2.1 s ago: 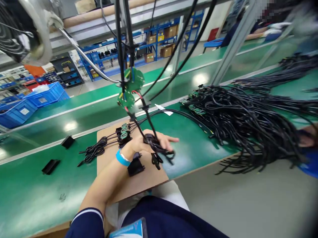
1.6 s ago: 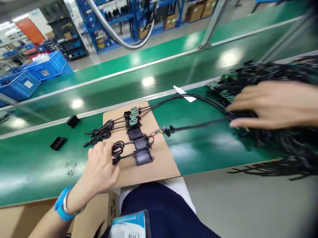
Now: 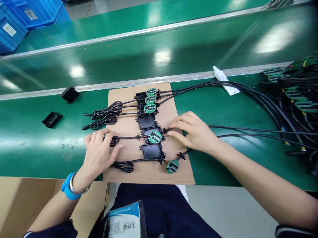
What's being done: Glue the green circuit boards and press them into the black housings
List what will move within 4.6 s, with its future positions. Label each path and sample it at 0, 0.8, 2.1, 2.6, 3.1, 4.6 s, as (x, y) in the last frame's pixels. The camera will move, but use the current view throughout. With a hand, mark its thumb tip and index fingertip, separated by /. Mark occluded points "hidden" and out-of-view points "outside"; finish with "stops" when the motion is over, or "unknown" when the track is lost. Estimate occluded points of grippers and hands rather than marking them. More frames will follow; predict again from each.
green circuit board with black cables: (172, 167) (157, 154) (153, 156) stops
green circuit board with black cables: (150, 108) (150, 108) (150, 108) (150, 108) (150, 108) (151, 121)
green circuit board with black cables: (152, 93) (152, 93) (153, 86) (153, 103) (148, 104) (148, 104)
green circuit board with black cables: (151, 100) (151, 100) (151, 100) (147, 98) (145, 96) (146, 94)
left hand: (122, 148)/(117, 137) (107, 169)/(116, 164) (146, 104)/(142, 98) (147, 117)/(142, 105) unknown
right hand: (171, 135)/(172, 134) (169, 149)/(171, 150) (150, 95)/(155, 89) (151, 112)/(151, 105) (158, 97)/(156, 97) (162, 114)/(161, 114)

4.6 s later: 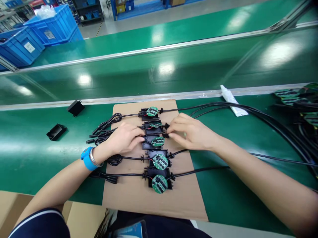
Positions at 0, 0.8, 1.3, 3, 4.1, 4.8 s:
white glue tube: (234, 101) (234, 101) (234, 101) (170, 134) (199, 181) (209, 193)
left hand: (143, 136)/(144, 133) (134, 129)/(135, 126) (128, 129)/(128, 126) (194, 181)/(175, 171) (161, 191)/(150, 169) (162, 190)/(150, 168)
right hand: (169, 133)/(168, 132) (172, 129)/(170, 130) (169, 125)/(169, 127) (185, 166)/(184, 162) (202, 208)/(191, 212) (214, 224)/(203, 225)

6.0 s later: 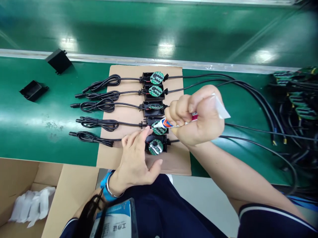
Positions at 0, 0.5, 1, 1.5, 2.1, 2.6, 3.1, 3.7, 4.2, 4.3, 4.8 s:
white glue tube: (190, 116) (194, 117) (203, 116) (194, 108) (205, 31) (164, 43) (177, 46) (173, 38) (171, 53) (169, 54) (177, 59)
left hand: (159, 161)/(151, 128) (158, 160)/(151, 127) (162, 161)/(151, 130) (160, 159)/(150, 131) (155, 164)/(150, 132) (155, 163)/(152, 134) stops
right hand: (209, 95)/(195, 114) (206, 95)/(196, 114) (216, 94)/(203, 113) (206, 83)/(194, 105) outside/(212, 23) (170, 1)/(166, 37) (185, 2)/(179, 38) outside/(175, 29) (180, 9)/(176, 45) (176, 12)/(172, 47) (181, 23)/(179, 53)

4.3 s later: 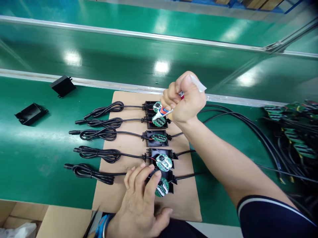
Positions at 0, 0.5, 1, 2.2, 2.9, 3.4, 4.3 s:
white glue tube: (180, 99) (188, 105) (191, 101) (174, 117) (187, 125) (183, 119) (219, 195)
left hand: (162, 204)/(160, 173) (163, 203)/(160, 173) (163, 202)/(159, 173) (170, 177)/(165, 151) (169, 178)/(165, 153) (169, 178)/(164, 153) (245, 216)/(227, 213)
right hand: (190, 71)/(181, 92) (194, 80)/(189, 98) (204, 73)/(192, 93) (180, 95)/(178, 113) (192, 104)/(192, 122) (190, 98)/(187, 115) unknown

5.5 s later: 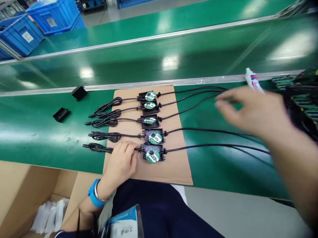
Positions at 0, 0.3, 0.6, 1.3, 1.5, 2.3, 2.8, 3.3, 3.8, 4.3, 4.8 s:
green circuit board with black cables: (153, 155) (154, 154) (158, 152) (153, 149) (153, 149) (153, 150) (155, 151) (155, 149) (155, 148) (152, 150) (154, 153)
green circuit board with black cables: (155, 138) (155, 138) (155, 138) (155, 138) (155, 138) (155, 138) (155, 138) (155, 138) (155, 138) (155, 138) (158, 131)
left hand: (134, 153)/(138, 147) (135, 150)/(137, 149) (139, 155)/(139, 153) (142, 150)/(143, 149) (141, 149)/(144, 148) (137, 153)/(139, 151) (147, 158)/(152, 155) (145, 160)/(153, 159) (147, 162)/(160, 152) (144, 161)/(156, 155) (136, 137)/(137, 137)
right hand: (203, 120)/(200, 118) (177, 153)/(173, 154) (186, 171)/(170, 164) (164, 162)/(155, 147) (164, 161)/(154, 147) (162, 163)/(153, 149) (166, 164)/(154, 152) (169, 153)/(171, 159) (171, 153)/(168, 158) (173, 151)/(164, 152) (182, 138)/(176, 138)

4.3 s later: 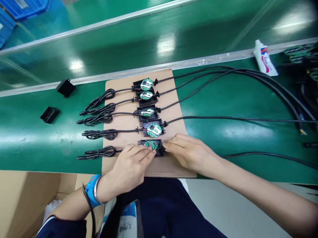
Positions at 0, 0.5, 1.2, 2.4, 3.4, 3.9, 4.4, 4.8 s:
left hand: (143, 158)/(156, 150) (132, 133)/(134, 133) (139, 132)/(138, 133) (135, 133)/(135, 135) (150, 140)/(154, 134) (147, 140)/(152, 140) (150, 139)/(159, 131) (151, 142)/(159, 130)
right hand: (173, 144)/(164, 145) (183, 130)/(176, 130) (166, 134)/(161, 132) (163, 133)/(151, 129) (167, 139)/(155, 133) (166, 130)/(166, 134) stops

